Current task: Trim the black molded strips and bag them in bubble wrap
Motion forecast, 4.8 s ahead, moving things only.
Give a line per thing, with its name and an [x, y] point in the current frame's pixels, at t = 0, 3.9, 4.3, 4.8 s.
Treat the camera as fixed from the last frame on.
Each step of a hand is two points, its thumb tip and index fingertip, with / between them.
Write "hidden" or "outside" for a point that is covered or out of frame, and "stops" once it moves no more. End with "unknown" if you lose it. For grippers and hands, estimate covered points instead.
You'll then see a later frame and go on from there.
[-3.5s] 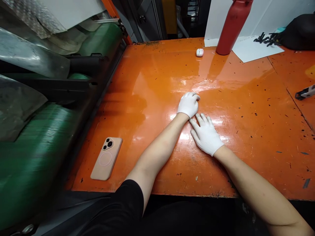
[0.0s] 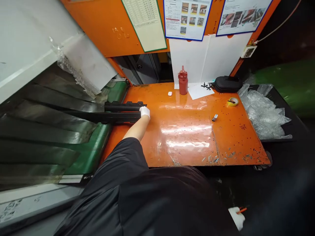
long black molded strip: [106, 117] [198, 144] stops
long black molded strip: [123, 107] [184, 122] [183, 126] [182, 127]
left hand: [151, 113]/[148, 113] [195, 129]/[195, 120] [194, 129]/[195, 123] [197, 122]/[196, 121]

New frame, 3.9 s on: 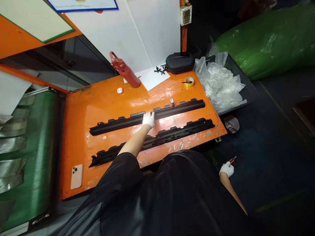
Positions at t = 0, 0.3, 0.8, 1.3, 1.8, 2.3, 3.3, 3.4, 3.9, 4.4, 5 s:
long black molded strip: [157, 140] [157, 140] [157, 140] [154, 142] [183, 129] [191, 124] [186, 130] [185, 130] [168, 133] [161, 136] [161, 136]
orange utility knife: hidden hidden [228, 160] [230, 145] [233, 127] [236, 119] [243, 112] [243, 111] [222, 114] hidden hidden
left hand: [155, 123]/[154, 113] [155, 124]/[155, 116] [155, 115]/[154, 115] [210, 131]/[206, 120] [230, 128]/[230, 116] [235, 120]/[239, 105] [235, 125]/[239, 110] [234, 125]/[239, 111] [219, 127]/[216, 118] [200, 116]/[197, 111] [200, 117]/[197, 111]

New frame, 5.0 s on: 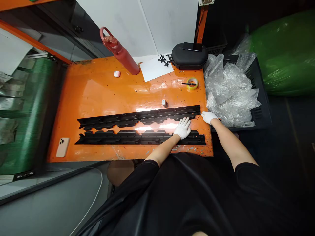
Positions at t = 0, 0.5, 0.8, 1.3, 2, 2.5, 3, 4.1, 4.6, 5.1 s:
long black molded strip: [140, 138] [137, 139] [145, 141] [160, 139] [158, 141] [155, 142] [156, 142] [159, 139] stops
orange utility knife: hidden hidden [230, 166] [186, 156] [179, 163] [170, 156] hidden [159, 151] [148, 154] [141, 155]
left hand: [190, 128]/[190, 121] [158, 145]/[162, 130] [168, 146]/[169, 131] [138, 135]/[139, 130] [135, 137]/[138, 134] [135, 138]/[138, 135] [136, 138]/[138, 135] [133, 136]/[135, 130] [114, 137]/[117, 131] [115, 136]/[118, 131]
right hand: [202, 115]/[203, 116] [221, 145]/[220, 149] [228, 167]/[225, 168] [179, 147]/[179, 150] [162, 156]/[164, 157] [161, 147]/[161, 150] unknown

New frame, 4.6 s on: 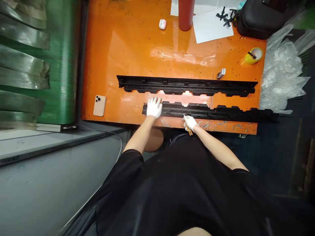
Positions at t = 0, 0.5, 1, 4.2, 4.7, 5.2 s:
long black molded strip: [207, 112] [205, 112] [207, 112] [196, 112] [196, 112] hidden
orange utility knife: [188, 126] [182, 126] [182, 124] [214, 101] stops
small silver and black stamp: [221, 73] [221, 73] [221, 73] [256, 116] [255, 112] [223, 72]
right hand: [184, 116]/[183, 120] [174, 116]/[175, 121] [175, 118]/[177, 120] [259, 121]/[257, 117] [259, 113]/[257, 111] [223, 80]/[223, 75]

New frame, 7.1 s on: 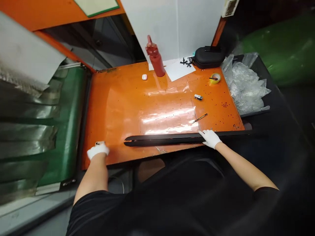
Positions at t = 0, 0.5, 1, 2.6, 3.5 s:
long black molded strip: [182, 141] [187, 140] [202, 148] [277, 150] [256, 156]
long black molded strip: [182, 136] [192, 136] [220, 146] [305, 154] [264, 162]
right hand: [204, 142]/[199, 132] [213, 141]/[211, 131] [289, 152]/[286, 147] [270, 174]/[274, 175] [238, 180]/[252, 183]

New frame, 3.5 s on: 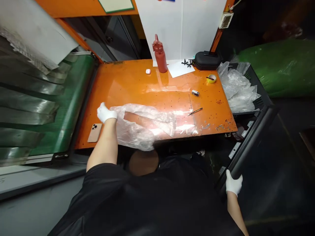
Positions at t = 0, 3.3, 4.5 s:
long black molded strip: [245, 149] [207, 142] [217, 139]
long black molded strip: [250, 148] [207, 138] [219, 136]
clear bubble wrap bag: hidden [116, 120] [141, 127]
right hand: [227, 169]/[240, 174] [237, 159]/[232, 147] [249, 164]/[247, 147]

